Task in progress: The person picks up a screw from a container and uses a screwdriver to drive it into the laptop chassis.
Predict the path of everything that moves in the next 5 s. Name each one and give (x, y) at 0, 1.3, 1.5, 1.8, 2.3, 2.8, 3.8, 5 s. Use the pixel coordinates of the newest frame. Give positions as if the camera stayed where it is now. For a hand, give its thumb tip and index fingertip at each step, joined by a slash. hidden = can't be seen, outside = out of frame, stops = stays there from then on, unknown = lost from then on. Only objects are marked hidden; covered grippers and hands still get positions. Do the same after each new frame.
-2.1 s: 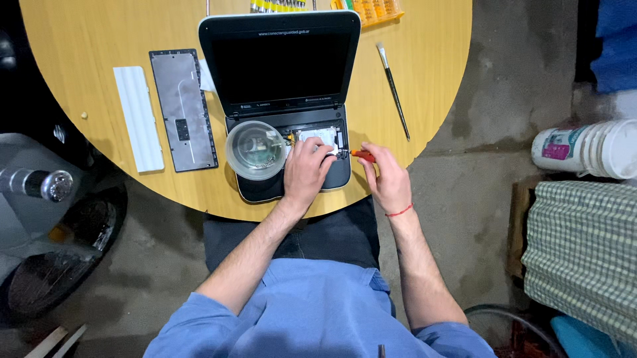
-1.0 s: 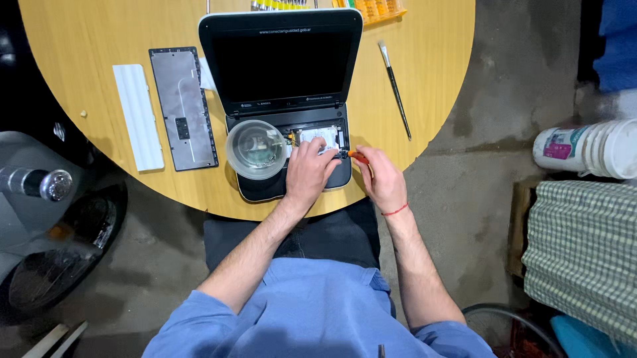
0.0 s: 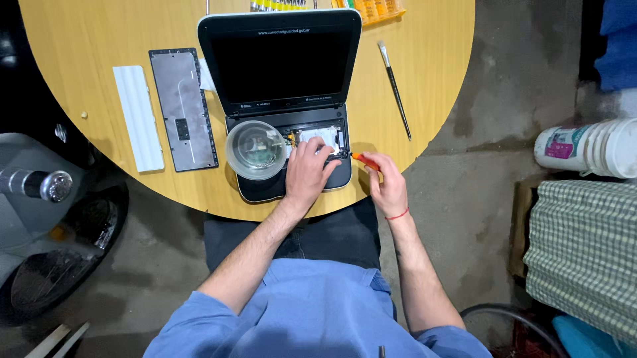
left hand: (340, 162)/(331, 153) (341, 162)/(332, 156) (341, 162)/(333, 156) (339, 157)/(334, 148) (339, 153)/(342, 151) (343, 151)/(345, 147) stops
right hand: (367, 166)/(364, 155) (363, 169)/(355, 160) (363, 169)/(355, 161) (370, 166)/(369, 154) (369, 166)/(372, 154) (377, 166)/(384, 153) (374, 166)/(377, 156) (376, 163)/(383, 152)

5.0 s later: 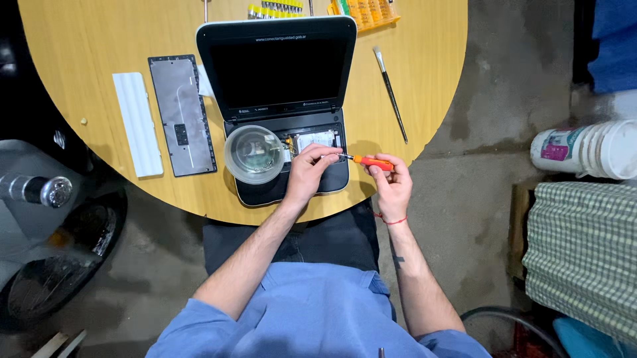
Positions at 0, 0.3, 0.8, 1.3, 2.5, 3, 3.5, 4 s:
red and orange screwdriver: (367, 161) (366, 162) (363, 162) (366, 162) (356, 160) (354, 159) (366, 157) (366, 159)
right hand: (373, 166)/(379, 155) (370, 168)/(377, 156) (367, 168)/(373, 158) (373, 166)/(379, 156) (356, 166)/(355, 157) (354, 166)/(354, 155) (377, 160)/(379, 148) (376, 160)/(378, 148)

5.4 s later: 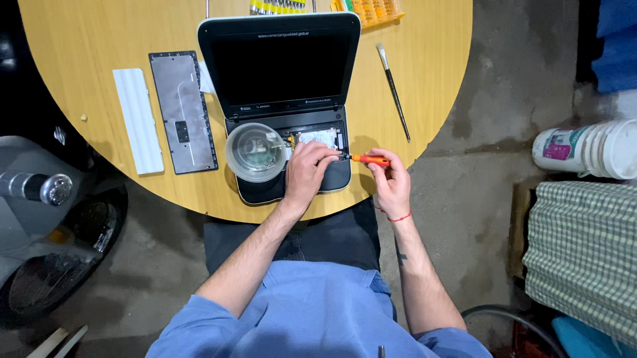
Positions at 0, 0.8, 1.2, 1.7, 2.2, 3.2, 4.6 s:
red and orange screwdriver: (364, 159) (366, 157) (365, 155) (364, 155) (365, 153) (365, 153) (348, 154)
right hand: (372, 163)/(375, 149) (373, 160)/(379, 146) (371, 156)/(377, 143) (369, 156)/(375, 143) (372, 156)/(377, 143) (372, 156)/(378, 144) (352, 161)/(349, 150)

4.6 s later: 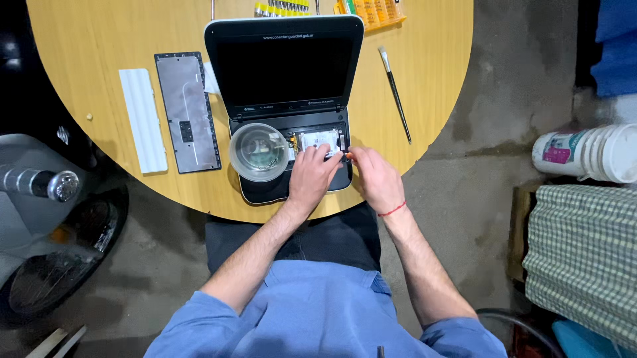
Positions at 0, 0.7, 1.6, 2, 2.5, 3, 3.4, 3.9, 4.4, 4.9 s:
red and orange screwdriver: (349, 155) (353, 160) (363, 160) (369, 155) (363, 147) (361, 149) (361, 150) (362, 150) (363, 152) (365, 144)
left hand: (342, 164)/(339, 154) (341, 166)/(339, 155) (342, 167)/(336, 155) (339, 161)/(336, 146) (339, 161)/(339, 147) (339, 162)/(339, 151) (340, 160)/(340, 155) (335, 156)/(337, 154) (334, 159)/(333, 150) (319, 170)/(321, 162)
right hand: (353, 162)/(350, 151) (348, 167)/(353, 154) (363, 165)/(371, 153) (372, 157)/(381, 145) (368, 146)/(378, 129) (364, 148)/(377, 130) (364, 148)/(377, 130) (365, 148)/(378, 133) (366, 151)/(377, 137) (370, 143)/(377, 134)

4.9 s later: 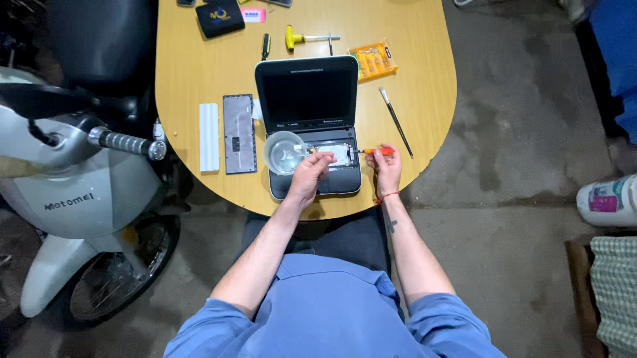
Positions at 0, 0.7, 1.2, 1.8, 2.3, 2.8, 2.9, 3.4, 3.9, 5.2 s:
red and orange screwdriver: (373, 151) (352, 168) (348, 168) (349, 167) (346, 162) (348, 162) (349, 163) (347, 163) (347, 162) (354, 159)
left hand: (330, 156)/(332, 151) (318, 164)/(318, 157) (313, 165)/(314, 159) (319, 168)/(320, 162) (317, 162)/(322, 162) (317, 160)/(323, 160) (319, 160)/(323, 159) (314, 159)/(320, 160) (315, 160)/(319, 157) (322, 159)/(320, 147)
right hand: (377, 149)/(383, 143) (354, 172)/(372, 158) (348, 172)/(365, 157) (351, 172)/(366, 158) (348, 169)/(355, 152) (347, 169)/(353, 153) (347, 168)/(354, 153) (346, 168)/(352, 155) (348, 168)/(358, 155) (356, 164)/(367, 151)

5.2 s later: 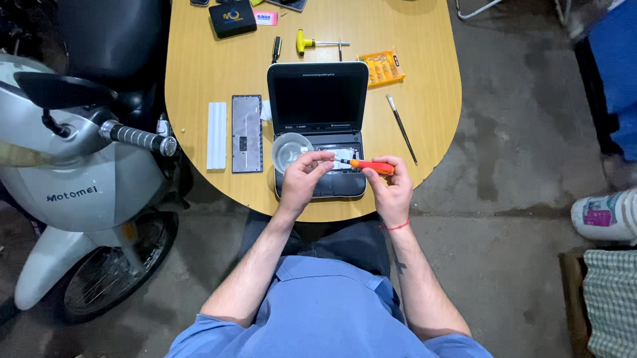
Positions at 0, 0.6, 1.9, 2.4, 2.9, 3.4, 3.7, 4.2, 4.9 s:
red and orange screwdriver: (365, 165) (385, 159) (377, 164) (378, 164) (378, 163) (378, 163) (378, 163) (378, 164) (374, 169)
left hand: (335, 163)/(334, 152) (341, 177)/(341, 167) (356, 183)/(356, 172) stops
right hand: (367, 170)/(379, 158) (386, 160)/(397, 147) (374, 168)/(379, 153) (374, 167)/(380, 152) (375, 166)/(382, 150) (376, 166)/(383, 151) (375, 166)/(382, 151) (374, 167)/(380, 153) (374, 174)/(376, 161)

